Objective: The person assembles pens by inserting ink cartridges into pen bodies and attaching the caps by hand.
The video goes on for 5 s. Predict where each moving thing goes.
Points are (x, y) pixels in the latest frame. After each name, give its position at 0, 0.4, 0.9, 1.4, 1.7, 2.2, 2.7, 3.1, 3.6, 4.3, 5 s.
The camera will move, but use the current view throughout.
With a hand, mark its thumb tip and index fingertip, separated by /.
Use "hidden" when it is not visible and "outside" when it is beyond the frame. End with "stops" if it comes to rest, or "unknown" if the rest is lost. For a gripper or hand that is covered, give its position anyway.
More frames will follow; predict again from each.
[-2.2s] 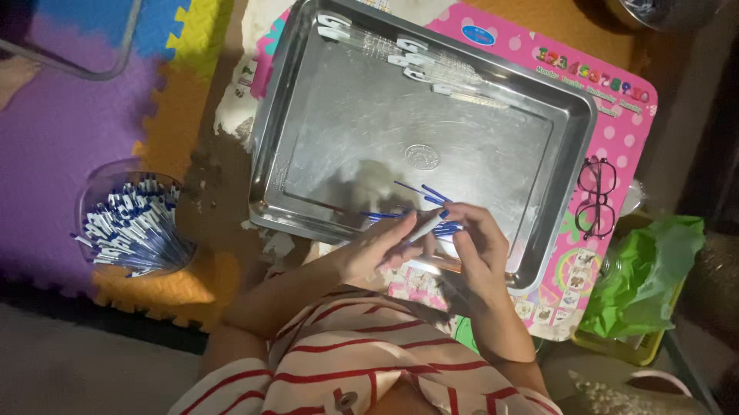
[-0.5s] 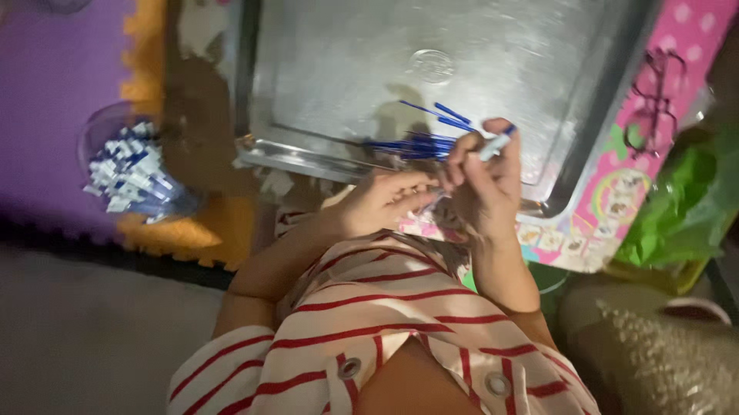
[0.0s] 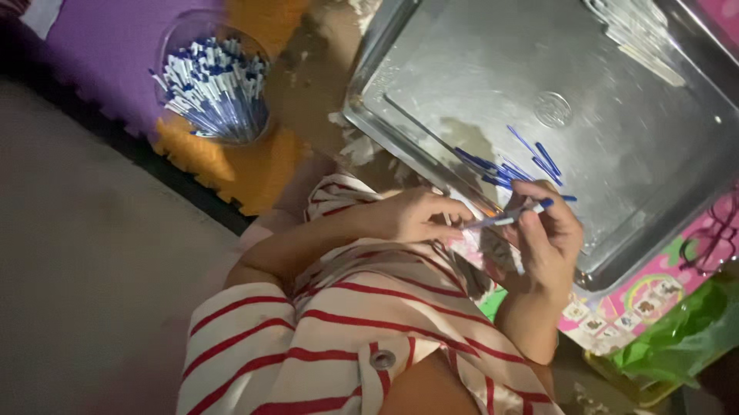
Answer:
clear pen barrel with white clip: (651, 63) (651, 63) (651, 63) (651, 63) (651, 63) (651, 63) (651, 63) (651, 63) (651, 63) (643, 46) (575, 107)
left hand: (462, 237)/(473, 221) (290, 127)/(291, 127) (202, 38)/(208, 18) (172, 45)/(162, 21) (212, 116)/(204, 114) (200, 93)/(155, 92) (180, 68)/(147, 71) (176, 54)/(147, 50) (184, 70)/(159, 65) (303, 32)/(334, 23) (393, 75)/(381, 68)

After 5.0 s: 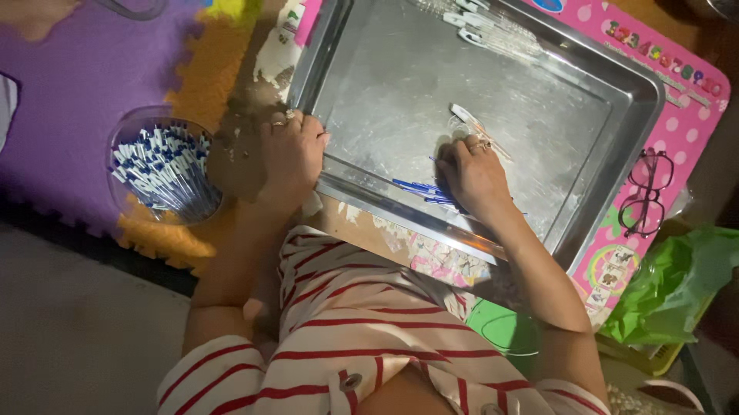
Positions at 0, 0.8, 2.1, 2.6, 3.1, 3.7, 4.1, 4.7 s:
clear pen barrel with white clip: (479, 129) (479, 129) (479, 129) (479, 129) (479, 129) (479, 129) (479, 129) (494, 124)
thin blue ink cartridge: hidden (474, 173) hidden hidden (507, 220) (510, 216) (503, 215) (517, 224)
left hand: (326, 136)/(313, 133) (355, 124)/(354, 118) (332, 281)/(342, 281) (399, 220)/(403, 208) (465, 218)/(472, 200) (473, 220)/(484, 216) (475, 183)/(497, 157) (472, 123)/(479, 106)
right hand: (441, 164)/(454, 156) (502, 164)/(497, 157) (514, 317)/(495, 328) (552, 261)/(540, 266) (621, 234)/(558, 232) (524, 211)/(496, 220) (512, 214)/(502, 211) (540, 221)/(531, 219)

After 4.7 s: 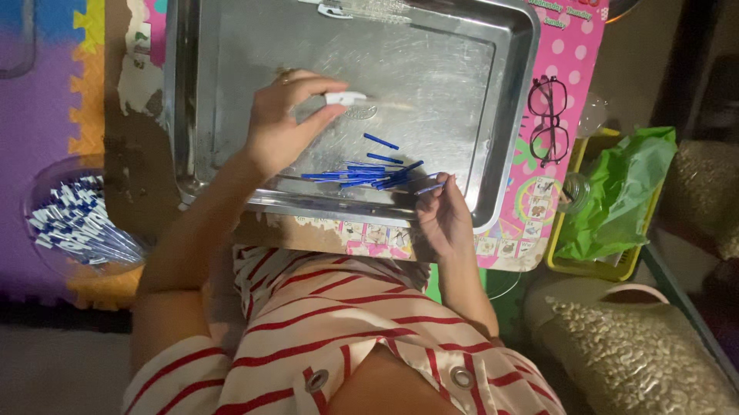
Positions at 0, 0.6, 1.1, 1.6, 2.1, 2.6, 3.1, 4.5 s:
clear pen barrel with white clip: (367, 101) (321, 188) (339, 182) (338, 204) (310, 219) (281, 233) (330, 191) (356, 256)
thin blue ink cartridge: (431, 188) (414, 167) (414, 162) (380, 182) hidden hidden hidden hidden
blue pen cap plunger: hidden hidden hidden hidden hidden hidden (354, 194) (386, 239)
left hand: (342, 107)/(343, 89) (358, 191)/(363, 172) (358, 186)/(365, 173) (341, 206)/(350, 183) (281, 251)/(286, 237) (294, 234)/(298, 214) (354, 199)/(350, 186) (356, 270)/(396, 262)
right hand: (451, 179)/(441, 180) (444, 159)/(427, 159) (427, 155)/(418, 161) (365, 187)/(383, 168) (329, 238)/(344, 185) (391, 149)/(386, 139) (364, 206)/(364, 197) (399, 228)/(407, 217)

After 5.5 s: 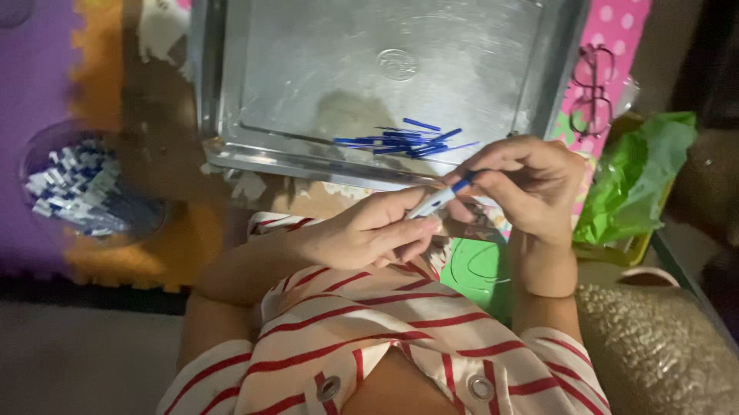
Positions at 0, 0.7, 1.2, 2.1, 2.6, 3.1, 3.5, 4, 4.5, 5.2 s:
clear pen barrel with white clip: (425, 207) (433, 190) (440, 195) (450, 194) (452, 191) (455, 194) (456, 194) (442, 163) (440, 156) (438, 153)
blue pen cap plunger: (461, 184) (470, 166) (478, 170) (488, 170) (489, 165) (495, 169) (493, 169) (475, 135) (466, 133) (463, 129)
left hand: (430, 221)/(461, 221) (441, 212)/(447, 222) (440, 220)/(458, 232) (449, 220)/(469, 229) (449, 217)/(474, 227) (452, 219)/(476, 228) (452, 220)/(478, 231) (449, 189)/(459, 183) (422, 173)/(434, 172) (437, 166)/(432, 174)
right hand: (469, 181)/(474, 169) (463, 171)/(470, 160) (489, 182)/(482, 158) (493, 175)/(498, 165) (492, 167)/(496, 160) (505, 170)/(503, 161) (502, 169)/(498, 162) (430, 189)/(478, 119) (418, 170)/(467, 112) (416, 171)/(471, 112)

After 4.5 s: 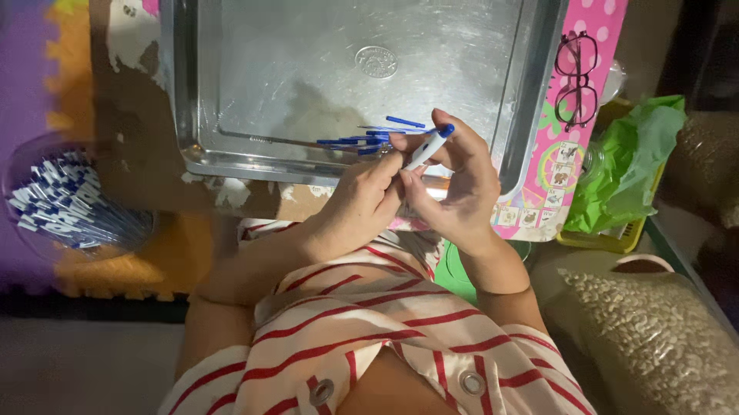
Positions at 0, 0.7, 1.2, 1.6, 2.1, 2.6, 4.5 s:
clear pen barrel with white clip: (420, 156) (417, 153) (418, 155) (409, 178) (401, 163) (340, 125) hidden
blue pen cap plunger: (446, 130) (441, 127) (436, 123) (434, 156) (416, 139) (348, 95) hidden
left hand: (405, 173)/(416, 171) (417, 166)/(413, 174) (425, 193)/(417, 201) (409, 194)/(405, 212) (409, 185)/(402, 211) (303, 133)/(305, 107) (235, 104)/(230, 98)
right hand: (398, 171)/(444, 109) (396, 172)/(447, 110) (418, 173)/(431, 105) (442, 131)/(398, 161) (380, 182)/(382, 137) (423, 168)/(452, 97) outside

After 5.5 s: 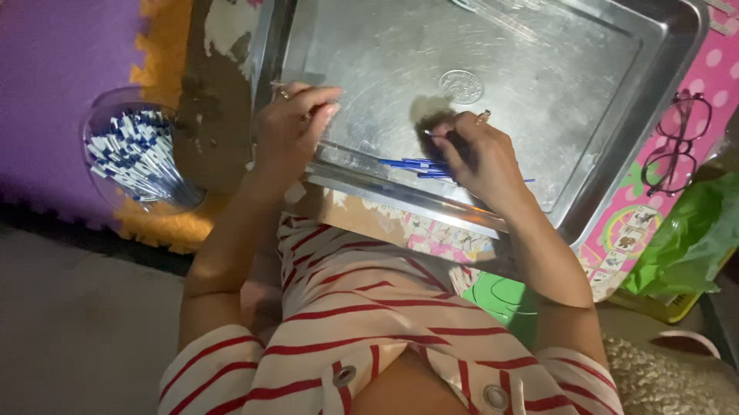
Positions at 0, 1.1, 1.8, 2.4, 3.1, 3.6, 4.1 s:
clear pen barrel with white clip: (499, 20) (499, 20) (499, 20) (473, 46) (405, 203) (415, 211) (417, 232)
thin blue ink cartridge: hidden (474, 161) (496, 181) (510, 192) (503, 188) (492, 185) hidden
left hand: (338, 106)/(342, 88) (449, 161)/(454, 147) (479, 191)/(491, 158) (453, 44)/(451, 30) (423, 211)/(432, 188) (426, 209)/(444, 196) (420, 238)/(431, 222)
right hand: (436, 140)/(438, 134) (461, 166)/(472, 151) (513, 182)/(507, 170) (530, 189)/(528, 183) (550, 191)/(541, 181) (544, 192)/(534, 180) (435, 230)/(441, 224)

